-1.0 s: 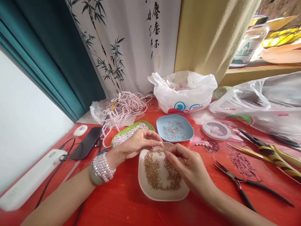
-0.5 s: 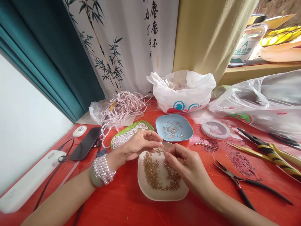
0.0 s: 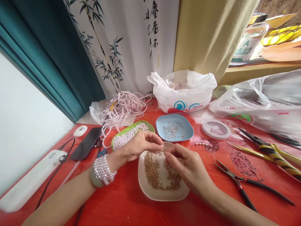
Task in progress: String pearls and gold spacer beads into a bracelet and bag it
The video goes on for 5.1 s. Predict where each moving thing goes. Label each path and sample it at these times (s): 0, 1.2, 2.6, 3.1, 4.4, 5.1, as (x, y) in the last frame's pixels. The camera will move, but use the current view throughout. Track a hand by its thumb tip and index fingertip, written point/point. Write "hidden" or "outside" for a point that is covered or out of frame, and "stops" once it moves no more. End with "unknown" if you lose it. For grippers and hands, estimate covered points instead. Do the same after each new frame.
left hand: (164, 150)/(162, 146) (167, 152)/(165, 149) (157, 161)/(158, 161) (155, 160)/(155, 163) (164, 146)/(163, 144) (165, 147)/(163, 143)
right hand: (166, 153)/(168, 162) (166, 150)/(164, 154) (170, 148)/(168, 152) (169, 149)/(166, 153) (168, 153)/(171, 163) (168, 151)/(169, 161)

